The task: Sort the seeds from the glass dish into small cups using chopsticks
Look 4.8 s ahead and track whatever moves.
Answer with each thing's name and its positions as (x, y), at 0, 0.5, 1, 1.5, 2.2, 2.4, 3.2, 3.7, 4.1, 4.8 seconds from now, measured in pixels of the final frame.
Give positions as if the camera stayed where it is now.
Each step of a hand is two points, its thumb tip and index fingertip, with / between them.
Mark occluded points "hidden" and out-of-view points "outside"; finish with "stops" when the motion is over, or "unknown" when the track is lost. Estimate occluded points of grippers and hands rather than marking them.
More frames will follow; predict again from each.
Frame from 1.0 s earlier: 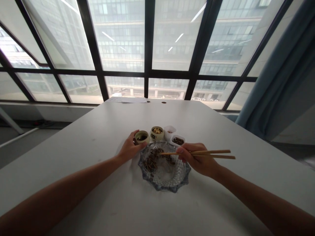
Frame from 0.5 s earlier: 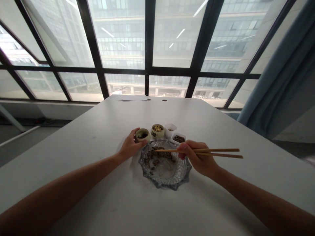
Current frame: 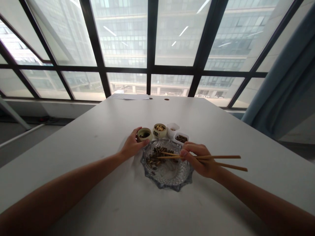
pair of wooden chopsticks: (201, 159) (199, 163) (201, 161) (202, 161) (225, 158) (225, 166) (197, 175) (195, 173) (195, 168) (205, 177)
small green ceramic cup: (144, 135) (144, 135) (144, 135) (142, 135) (138, 137) stops
left hand: (149, 140)/(143, 128) (149, 140)/(143, 128) (149, 139)/(142, 128) (147, 140)/(140, 128) (144, 142)/(134, 130) (144, 143)/(134, 130) (143, 143)/(137, 131) stops
right hand: (183, 150)/(185, 161) (182, 152)/(182, 162) (186, 150)/(183, 161) (189, 153)/(186, 162) (213, 148)/(207, 154) (216, 154)/(205, 157) (185, 170)/(181, 170) (184, 168)/(181, 167) (183, 162)/(182, 165) (192, 169)/(188, 170)

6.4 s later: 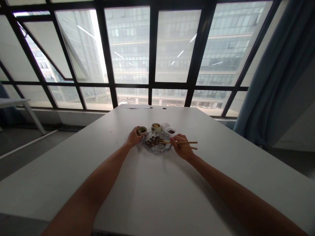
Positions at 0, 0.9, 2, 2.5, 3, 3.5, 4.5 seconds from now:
pair of wooden chopsticks: (179, 144) (187, 138) (179, 143) (182, 138) (190, 139) (189, 139) (175, 145)
right hand: (170, 137)/(173, 145) (184, 130)/(179, 137) (170, 137)/(171, 146) (179, 131)/(175, 138) (184, 131)/(181, 136) (182, 131)/(178, 136) (165, 140)/(167, 148)

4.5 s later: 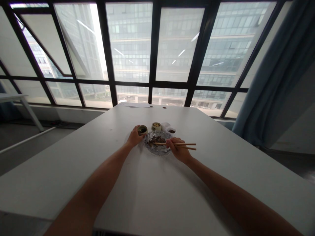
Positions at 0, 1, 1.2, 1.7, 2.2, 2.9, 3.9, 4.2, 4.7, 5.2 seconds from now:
pair of wooden chopsticks: (176, 145) (175, 146) (175, 146) (181, 139) (176, 145) (177, 144) (184, 138) (174, 127) (171, 127) (169, 136)
right hand: (167, 140)/(168, 148) (167, 141)/(168, 150) (166, 141)/(168, 150) (177, 132)/(173, 140) (167, 140)/(168, 150) (169, 138)/(170, 148) (183, 129)/(178, 138) (170, 120)/(166, 129) (167, 120)/(165, 128) (161, 132)/(164, 140)

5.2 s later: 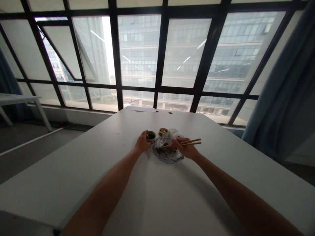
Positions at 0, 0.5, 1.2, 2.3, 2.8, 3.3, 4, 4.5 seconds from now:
pair of wooden chopsticks: (179, 144) (185, 142) (183, 144) (169, 131) (185, 137) (180, 141) (185, 138) (190, 137)
right hand: (171, 139)/(173, 147) (175, 139)/(177, 147) (172, 142)/(178, 150) (161, 127)/(165, 135) (177, 131)/(179, 140) (172, 137)/(176, 144) (175, 136)/(179, 141) (180, 136)/(184, 143)

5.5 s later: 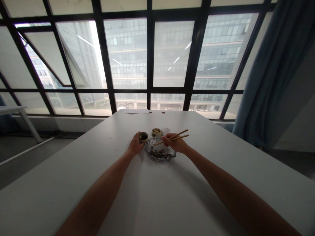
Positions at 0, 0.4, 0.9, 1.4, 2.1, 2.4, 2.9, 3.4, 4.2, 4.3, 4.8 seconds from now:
pair of wooden chopsticks: (171, 139) (170, 140) (172, 139) (180, 133) (182, 132) (175, 136) (175, 138) (162, 137) (171, 132) (165, 132) (161, 139)
right hand: (161, 137)/(165, 143) (160, 139)/(164, 144) (162, 138)/(166, 144) (176, 126)/(176, 133) (175, 125)/(174, 132) (167, 129)/(166, 137) (166, 131)/(165, 139) (152, 132)/(155, 139) (162, 126)/(162, 133) (157, 126)/(157, 133) (150, 139)/(155, 143)

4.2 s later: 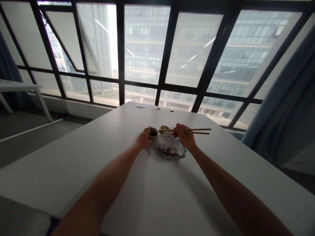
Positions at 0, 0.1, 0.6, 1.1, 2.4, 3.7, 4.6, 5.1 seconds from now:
pair of wooden chopsticks: (185, 131) (179, 130) (173, 137) (187, 140) (190, 144) (196, 136) (194, 140) (194, 138)
left hand: (152, 139)/(152, 127) (151, 139)/(151, 127) (152, 139)/(151, 127) (152, 139)/(152, 127) (156, 135)/(154, 125) stops
right hand: (177, 124)/(174, 131) (172, 123)/(169, 131) (162, 135)/(166, 140) (178, 135)/(179, 145) (180, 139)/(179, 147) (186, 133)/(188, 145) (181, 137)/(182, 145) (182, 133)/(183, 142)

